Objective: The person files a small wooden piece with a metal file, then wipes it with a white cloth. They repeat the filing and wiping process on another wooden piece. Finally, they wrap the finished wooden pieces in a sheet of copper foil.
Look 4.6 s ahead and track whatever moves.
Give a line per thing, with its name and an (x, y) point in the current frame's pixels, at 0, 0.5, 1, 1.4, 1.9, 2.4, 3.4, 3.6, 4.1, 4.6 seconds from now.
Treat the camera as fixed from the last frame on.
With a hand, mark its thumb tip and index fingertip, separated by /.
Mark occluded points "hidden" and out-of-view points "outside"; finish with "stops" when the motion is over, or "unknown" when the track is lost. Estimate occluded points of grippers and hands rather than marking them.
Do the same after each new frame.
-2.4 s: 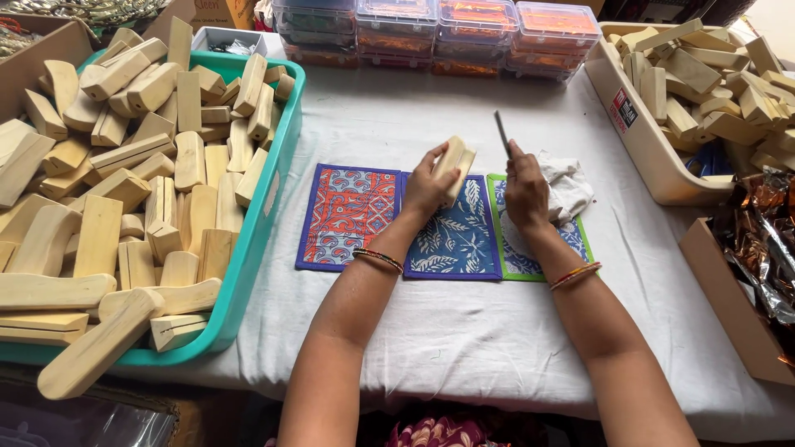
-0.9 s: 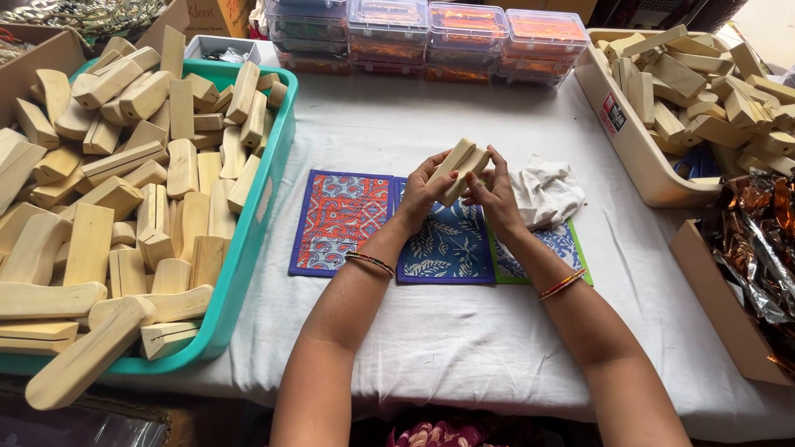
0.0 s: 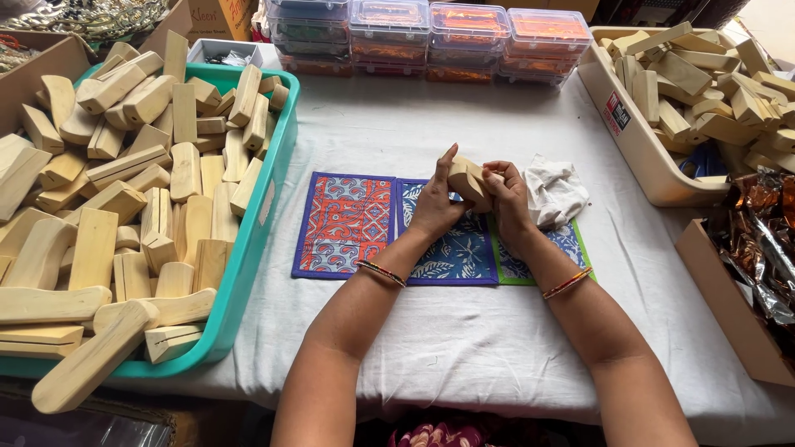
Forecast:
pale wooden handle piece: (472, 175) (493, 164) (440, 154) (440, 154) (475, 185) (471, 198) (481, 190) (486, 190) (472, 196) (472, 196)
pale wooden handle piece: (467, 189) (472, 199) (470, 203) (478, 213) (476, 209) (471, 209) (480, 200) (484, 201) (466, 207) (466, 207)
crumpled white cloth: (555, 191) (555, 191) (555, 191) (555, 191) (555, 191) (555, 191) (583, 185) stops
left hand: (476, 202)/(455, 146) (477, 207)/(463, 162) (476, 214)/(470, 193) (469, 222)/(471, 202) (465, 217)/(456, 148) (459, 221)/(475, 173) (486, 216)/(475, 181) (489, 215)/(481, 182) (647, 268)/(669, 242) (756, 251)/(767, 253)
right hand: (489, 170)/(487, 165) (518, 164)/(527, 140) (478, 188)/(473, 176) (454, 166)/(455, 142) (496, 201)/(483, 174) (485, 225)/(470, 189) (580, 208)/(600, 183) (705, 255)/(748, 230) (771, 276)/(782, 275) (755, 282)/(772, 273)

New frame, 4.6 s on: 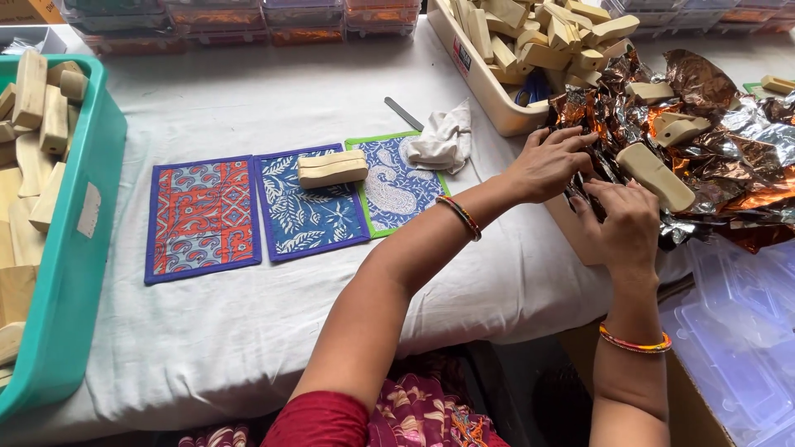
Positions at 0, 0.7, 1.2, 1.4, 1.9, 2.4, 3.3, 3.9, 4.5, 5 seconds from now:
pale wooden handle piece: (332, 161) (332, 161) (332, 161) (332, 161) (332, 161) (353, 95) (299, 184) (310, 189) stops
pale wooden handle piece: (333, 175) (333, 175) (333, 175) (333, 175) (333, 175) (350, 103) (306, 197) (316, 201) stops
copper and silver foil sheet: hidden hidden (547, 165) (469, 157) (278, 140) (277, 157) (280, 168) (286, 165) (301, 163) (310, 154)
left hand: (577, 173)/(586, 172) (580, 184)/(581, 182) (524, 159)/(525, 155) (437, 122)/(439, 109) (227, 137)/(219, 118) (284, 189)/(230, 163) (297, 214)/(278, 183) (291, 217)/(288, 183) (284, 170)/(274, 162) (283, 175)/(272, 155)
right hand: (574, 200)/(585, 189) (572, 200)/(632, 157) (583, 193)/(617, 169) (568, 195)/(585, 172) (345, 206)/(336, 157) (344, 130)/(360, 88) (307, 206)/(299, 162) (318, 134)/(339, 109) (320, 156)/(327, 141) (342, 147)/(350, 150)

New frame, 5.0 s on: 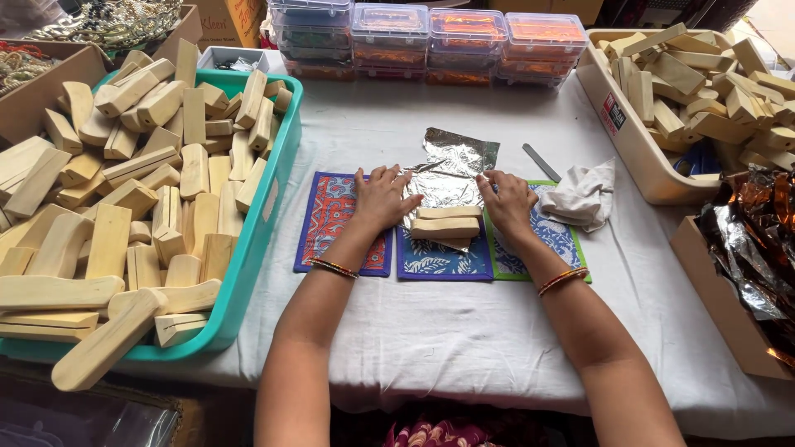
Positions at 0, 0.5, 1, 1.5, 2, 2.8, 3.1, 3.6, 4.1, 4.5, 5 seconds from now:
pale wooden handle piece: (447, 214) (455, 216) (421, 158) (433, 177) (463, 221) (437, 216) (435, 216) (452, 226) (456, 220) hidden hidden
pale wooden handle piece: (445, 228) (452, 228) (430, 166) (439, 186) (458, 232) (438, 225) (440, 228) (452, 238) (455, 232) hidden hidden
copper and silver foil sheet: (447, 181) (444, 186) (459, 199) (453, 219) (453, 206) (450, 210) (447, 215) (455, 213) (455, 194) stops
left hand: (421, 196)/(413, 177) (444, 238)/(458, 202) (428, 179)/(409, 148) (436, 203)/(426, 165) (445, 242)/(465, 209) (444, 232)/(449, 214) (446, 234)/(452, 208) (454, 266)/(442, 223) (444, 281)/(445, 231) (435, 229)/(427, 215) (433, 215)/(421, 214)
right hand: (479, 180)/(482, 183) (481, 182)/(480, 185) (453, 218)/(452, 213) (451, 236)/(453, 213) (492, 189)/(484, 187) (460, 280)/(459, 263) (464, 261)/(469, 248) (466, 263)/(464, 243) (482, 248)/(470, 229) (492, 230)/(494, 219) (490, 211)/(486, 204)

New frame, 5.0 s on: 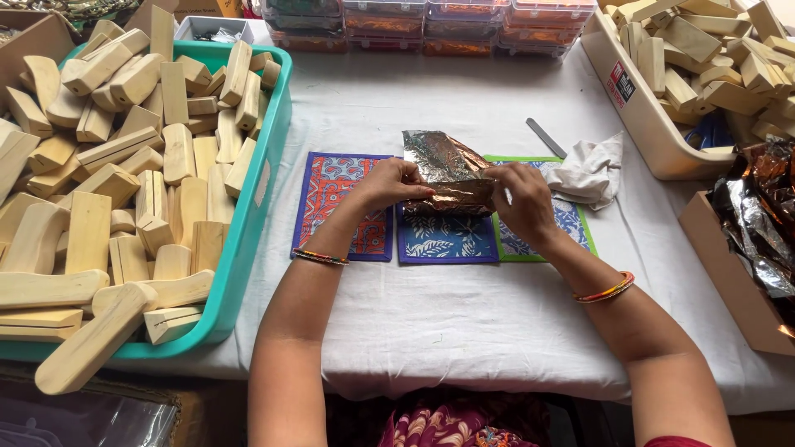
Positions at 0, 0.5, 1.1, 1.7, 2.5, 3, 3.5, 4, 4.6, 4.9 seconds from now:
left hand: (432, 194)/(419, 193) (431, 189)/(420, 191) (465, 226)/(453, 207) (462, 209)/(458, 186) (458, 201)/(457, 181) (452, 212)/(458, 195) (449, 210)/(459, 195) (448, 191)/(452, 184) (448, 201)/(452, 171) (438, 202)/(441, 177)
right hand: (490, 189)/(486, 181) (460, 210)/(453, 186) (464, 212)/(457, 191) (472, 192)/(459, 180) (475, 185)/(460, 175) (488, 163)/(473, 159) (472, 169)/(464, 167) (462, 214)/(459, 194) (464, 193)/(460, 184) (472, 177)/(463, 165)

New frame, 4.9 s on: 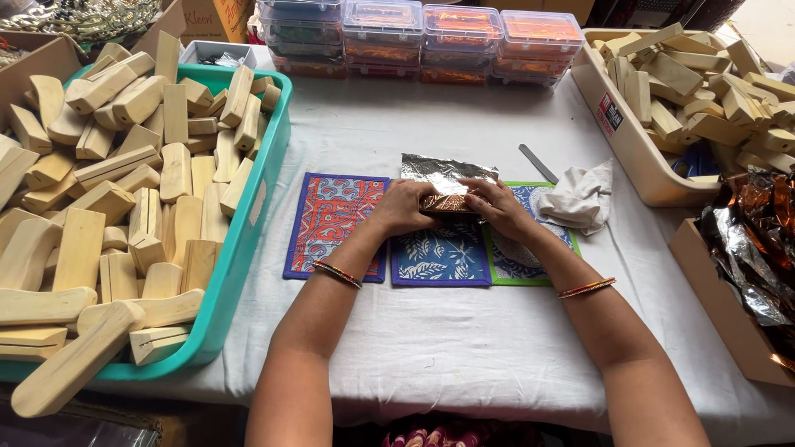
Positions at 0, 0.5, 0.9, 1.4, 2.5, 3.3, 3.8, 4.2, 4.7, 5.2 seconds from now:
left hand: (433, 221)/(436, 197) (436, 228)/(431, 198) (437, 226)/(427, 200) (439, 218)/(426, 196) (449, 225)/(447, 187) (448, 207)/(433, 193) (427, 215)/(424, 181) (413, 210)/(417, 179) (418, 212)/(424, 145) (438, 203)/(446, 181)
right hand: (466, 197)/(458, 185) (474, 193)/(472, 205) (479, 192)/(470, 179) (459, 206)/(455, 196) (474, 185)/(463, 170) (467, 216)/(461, 191) (465, 200)/(465, 186) (460, 200)/(462, 170) (462, 217)/(464, 188) (464, 211)/(470, 190)

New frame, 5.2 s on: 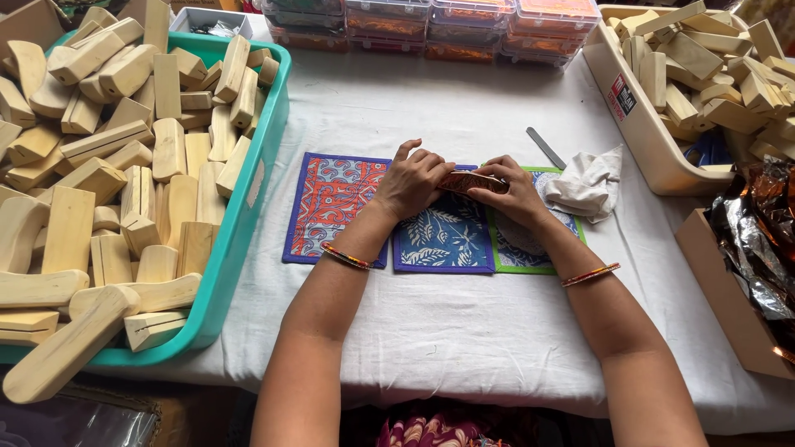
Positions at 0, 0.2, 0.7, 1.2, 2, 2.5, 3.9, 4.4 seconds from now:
copper and silver foil sheet: (462, 183) (462, 181) (463, 181) (466, 156) (474, 167) (464, 173) (449, 180) (452, 183)
right hand: (469, 196)/(475, 175) (469, 201)/(476, 165) (474, 197)/(479, 169) (498, 175)/(519, 149) (530, 155)/(517, 147) (497, 173)/(498, 163) (465, 193)/(464, 171) (466, 196)/(461, 161)

